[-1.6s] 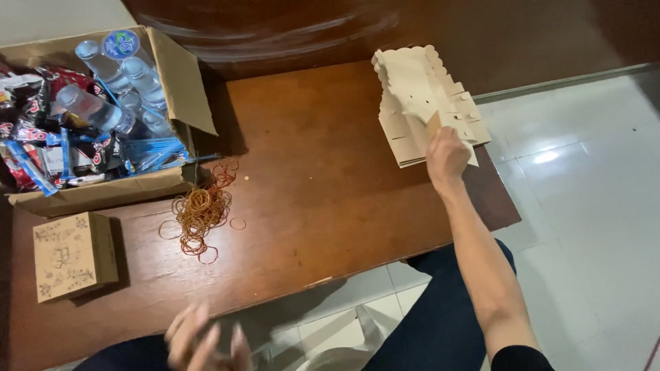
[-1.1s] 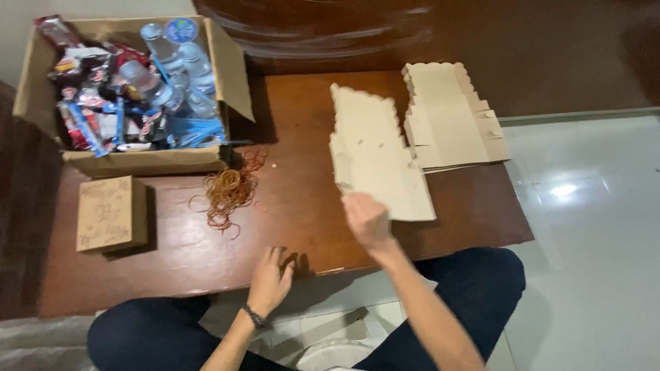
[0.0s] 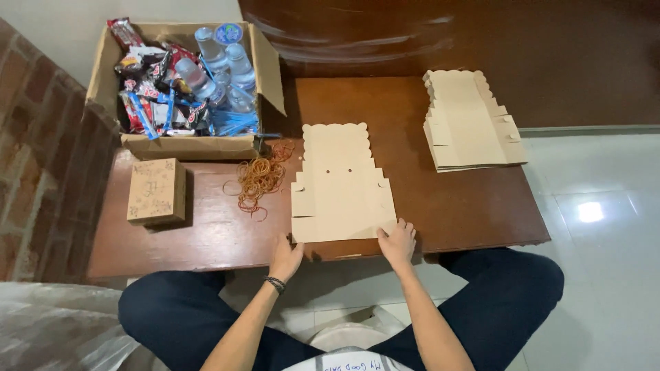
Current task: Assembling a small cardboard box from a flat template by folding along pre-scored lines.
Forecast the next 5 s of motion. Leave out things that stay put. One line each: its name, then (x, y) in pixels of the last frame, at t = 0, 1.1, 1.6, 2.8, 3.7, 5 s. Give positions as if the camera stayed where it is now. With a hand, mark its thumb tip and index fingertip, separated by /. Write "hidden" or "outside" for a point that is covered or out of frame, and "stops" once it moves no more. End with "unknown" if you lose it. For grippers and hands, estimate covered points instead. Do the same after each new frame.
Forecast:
left hand: (302, 244)/(290, 237) (302, 227)/(300, 222) (307, 231)/(303, 217) (317, 221)/(318, 217) (318, 227)/(317, 224) (324, 252)/(323, 239)
right hand: (378, 230)/(400, 221) (380, 233)/(379, 227) (373, 234)/(371, 226) (364, 221)/(363, 222) (363, 230)/(364, 224) (362, 248)/(364, 240)

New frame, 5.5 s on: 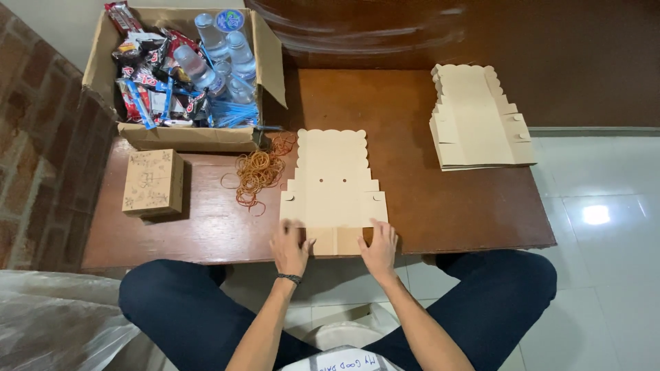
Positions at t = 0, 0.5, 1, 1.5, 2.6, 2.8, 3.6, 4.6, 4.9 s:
die-cut cardboard box template: (333, 194) (334, 193) (333, 193) (333, 192) (333, 193) (333, 192) (330, 194) (332, 209) (337, 206)
left hand: (312, 238)/(300, 226) (311, 241)/(284, 218) (318, 238)/(309, 215) (313, 238)/(310, 196) (319, 236)/(313, 216) (314, 235)/(313, 220) (325, 244)/(317, 228) (323, 251)/(312, 244) (316, 238)/(307, 231)
right hand: (361, 238)/(369, 222) (360, 235)/(383, 219) (352, 235)/(358, 216) (347, 239)/(355, 196) (346, 233)/(354, 213) (348, 234)/(354, 221) (354, 242)/(361, 224) (345, 248)/(354, 226) (356, 236)/(356, 235)

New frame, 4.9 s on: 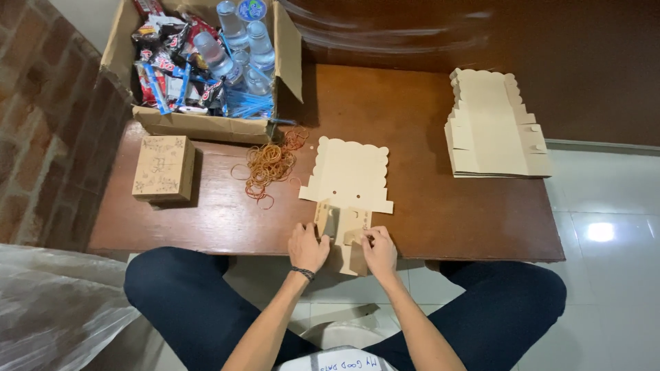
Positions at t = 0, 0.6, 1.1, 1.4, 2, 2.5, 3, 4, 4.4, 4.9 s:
die-cut cardboard box template: (345, 205) (346, 205) (348, 205) (349, 206) (347, 204) (347, 204) (349, 205) (344, 218) stops
left hand: (323, 236)/(314, 228) (318, 216)/(307, 204) (324, 208)/(305, 194) (328, 217)/(321, 191) (329, 209)/(331, 182) (334, 208)/(330, 183) (334, 212)/(328, 197) (330, 226)/(322, 222) (326, 208)/(322, 212) (324, 206)/(306, 188)
right hand: (363, 237)/(363, 236) (367, 222)/(402, 201) (364, 222)/(386, 200) (363, 221)/(373, 196) (359, 223)/(369, 184) (360, 220)/(370, 190) (360, 221)/(367, 209) (360, 230)/(362, 229) (371, 214)/(366, 233) (360, 210)/(390, 198)

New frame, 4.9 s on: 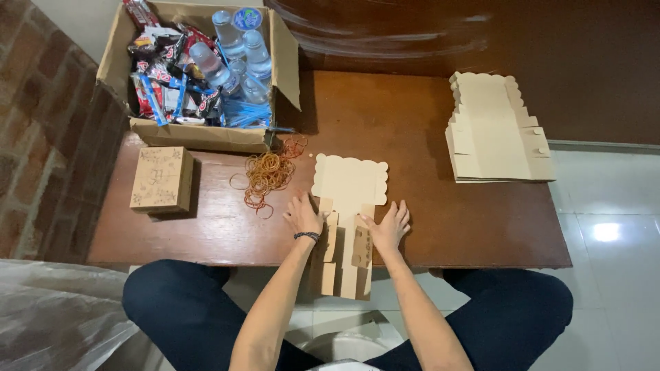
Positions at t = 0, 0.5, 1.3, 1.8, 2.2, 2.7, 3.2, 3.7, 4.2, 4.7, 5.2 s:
die-cut cardboard box template: (348, 224) (346, 223) (343, 222) (344, 223) (345, 219) (345, 220) (345, 220) (347, 219) (356, 197) stops
left hand: (326, 213)/(307, 194) (327, 210)/(324, 195) (316, 201)/(319, 171) (317, 189)/(320, 166) (317, 193)/(321, 173) (314, 199)/(323, 192) (305, 218)/(306, 201) (316, 290)/(320, 245) (332, 261)/(330, 247) (331, 259)/(343, 243) (332, 253)/(334, 239)
right hand: (362, 216)/(392, 203) (360, 213)/(368, 197) (355, 218)/(364, 178) (356, 221)/(366, 174) (360, 214)/(366, 182) (363, 214)/(366, 198) (385, 237)/(391, 214) (374, 298)/(371, 251) (368, 268)/(370, 246) (361, 263)/(359, 243) (356, 267)/(348, 247)

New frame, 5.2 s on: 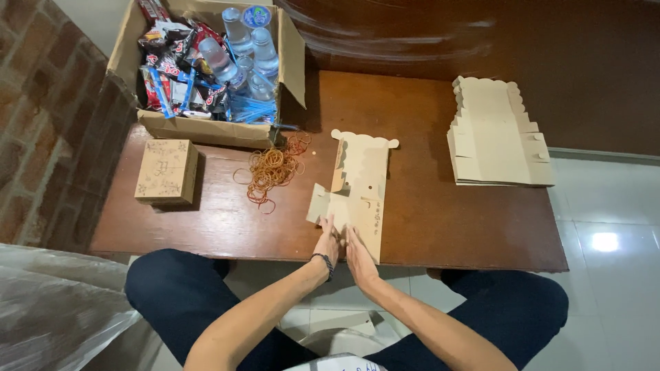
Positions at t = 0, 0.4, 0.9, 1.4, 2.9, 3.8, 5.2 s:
left hand: (332, 252)/(334, 238) (324, 251)/(331, 241) (331, 248)/(330, 241) (330, 255)/(328, 242) (331, 242)/(331, 235) (336, 223)/(329, 229) (329, 232)/(335, 223)
right hand: (356, 266)/(349, 247) (354, 261)/(355, 236) (357, 265)/(374, 233) (378, 276)/(388, 240) (375, 249)/(367, 241) (375, 232)/(384, 226) (333, 254)/(349, 231)

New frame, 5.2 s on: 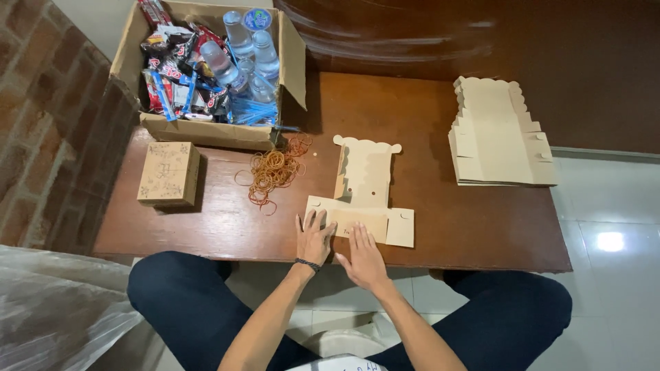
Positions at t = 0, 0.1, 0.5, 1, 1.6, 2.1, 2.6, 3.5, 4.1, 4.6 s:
die-cut cardboard box template: (363, 198) (363, 197) (362, 197) (363, 196) (365, 195) (365, 198) (361, 209) (359, 217) (357, 221) (349, 233)
left hand: (331, 232)/(336, 223) (331, 233)/(337, 224) (332, 235)/(336, 223) (331, 236)/(335, 224) (334, 235)/(337, 225) (346, 229)/(359, 209) (343, 221)/(345, 209) (343, 230)/(346, 214) (350, 230)/(345, 212) (352, 240)/(341, 210)
right hand: (335, 255)/(350, 232) (341, 253)/(358, 230) (351, 220)/(355, 207) (372, 194)/(388, 181) (393, 183)/(396, 181) (393, 191)/(394, 195) (398, 207)/(390, 202) (384, 223)/(383, 216) (382, 224)/(382, 218) (389, 224)/(375, 224)

